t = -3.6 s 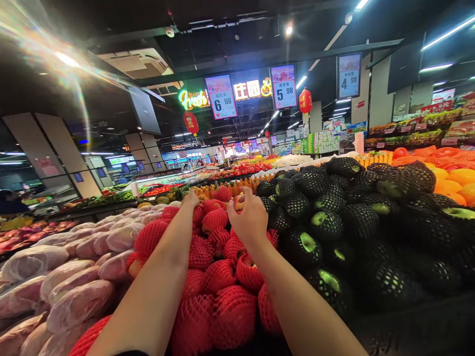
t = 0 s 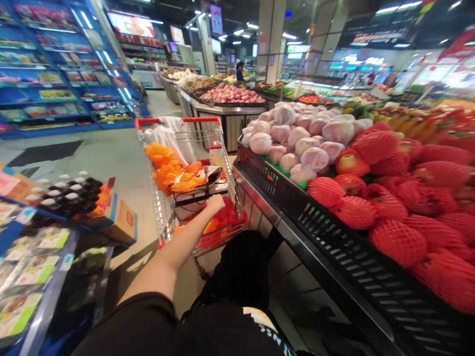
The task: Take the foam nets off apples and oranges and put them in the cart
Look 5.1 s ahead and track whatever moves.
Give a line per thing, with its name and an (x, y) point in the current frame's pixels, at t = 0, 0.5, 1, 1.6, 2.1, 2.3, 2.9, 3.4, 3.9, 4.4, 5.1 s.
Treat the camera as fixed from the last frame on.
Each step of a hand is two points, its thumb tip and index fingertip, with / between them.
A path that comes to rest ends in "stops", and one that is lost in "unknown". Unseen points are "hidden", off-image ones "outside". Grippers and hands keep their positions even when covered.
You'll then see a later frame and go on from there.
left hand: (226, 192)/(220, 191) outside outside outside outside outside outside outside outside outside outside

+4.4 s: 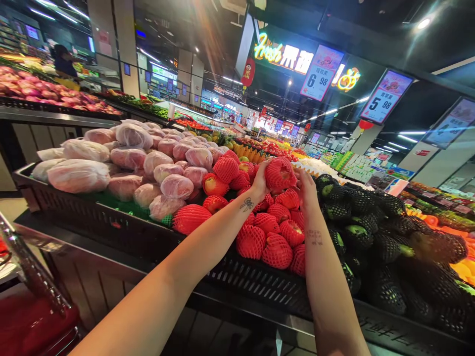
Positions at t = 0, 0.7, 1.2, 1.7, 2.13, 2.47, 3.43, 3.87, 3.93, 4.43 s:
red-yellow apple: (280, 175) (282, 186) (291, 181) (289, 181) (284, 178) (283, 173) (285, 178) (275, 171) (272, 171) (256, 153)
red foam net: (280, 175) (282, 186) (289, 180) (290, 179) (284, 178) (282, 171) (284, 176) (275, 171) (272, 171) (256, 152)
left hand: (268, 160)/(276, 164) (278, 167)/(285, 178) (288, 175)/(281, 173) (279, 184)/(276, 178) (285, 192)/(283, 170) (290, 182)/(284, 174) (289, 179)/(279, 171) (273, 164)/(278, 170) (271, 164)/(275, 170) (265, 159)/(249, 146)
right hand: (299, 171)/(295, 172) (279, 192)/(282, 174) (295, 176)/(298, 178) (293, 175)/(295, 176) (286, 174)/(294, 176) (294, 172)/(295, 172) (298, 173)/(302, 174) (281, 183)/(289, 182) (288, 186)/(293, 184) (294, 196)/(297, 194)

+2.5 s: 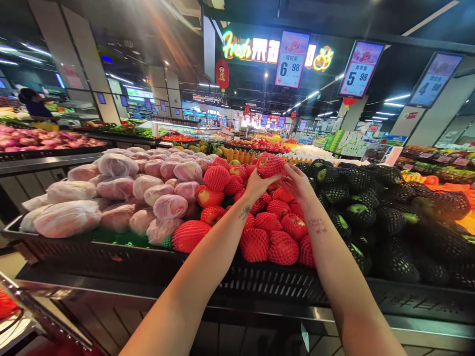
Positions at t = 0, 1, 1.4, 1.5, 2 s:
red-yellow apple: (272, 169) (276, 173) (264, 169) (261, 169) (243, 155)
red foam net: (272, 167) (274, 171) (264, 169) (261, 169) (243, 153)
left hand: (281, 176)/(275, 169) (279, 174)/(269, 167) (261, 163)/(267, 167) (258, 163)/(264, 168) (253, 158)/(235, 149)
right hand: (283, 166)/(285, 165) (287, 165)/(292, 165) (274, 179)/(281, 176) (281, 181)/(286, 177) (289, 189)/(293, 185)

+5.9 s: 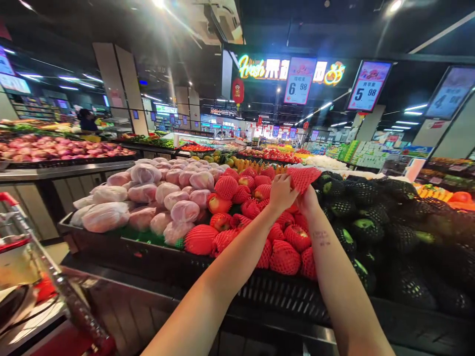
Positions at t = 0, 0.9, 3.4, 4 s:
red-yellow apple: hidden (311, 183) (291, 191) (291, 192)
red foam net: (303, 178) (311, 180) (291, 191) (291, 192)
left hand: (296, 184)/(295, 179) (295, 211)/(286, 194) (287, 173)/(296, 178) (284, 177)/(297, 181)
right hand: (297, 176)/(292, 177) (312, 181)/(320, 182) (296, 177)/(301, 179) unknown

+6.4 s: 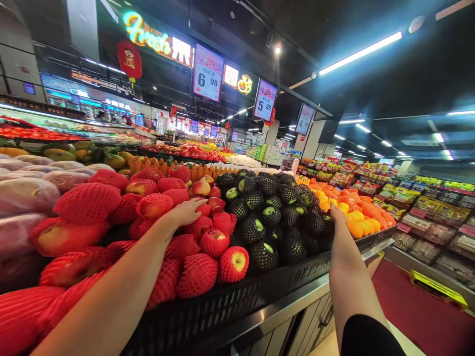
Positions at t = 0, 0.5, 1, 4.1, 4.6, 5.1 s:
right hand: (332, 202)/(332, 204) (340, 201)/(334, 210) (355, 196)/(360, 197) unknown

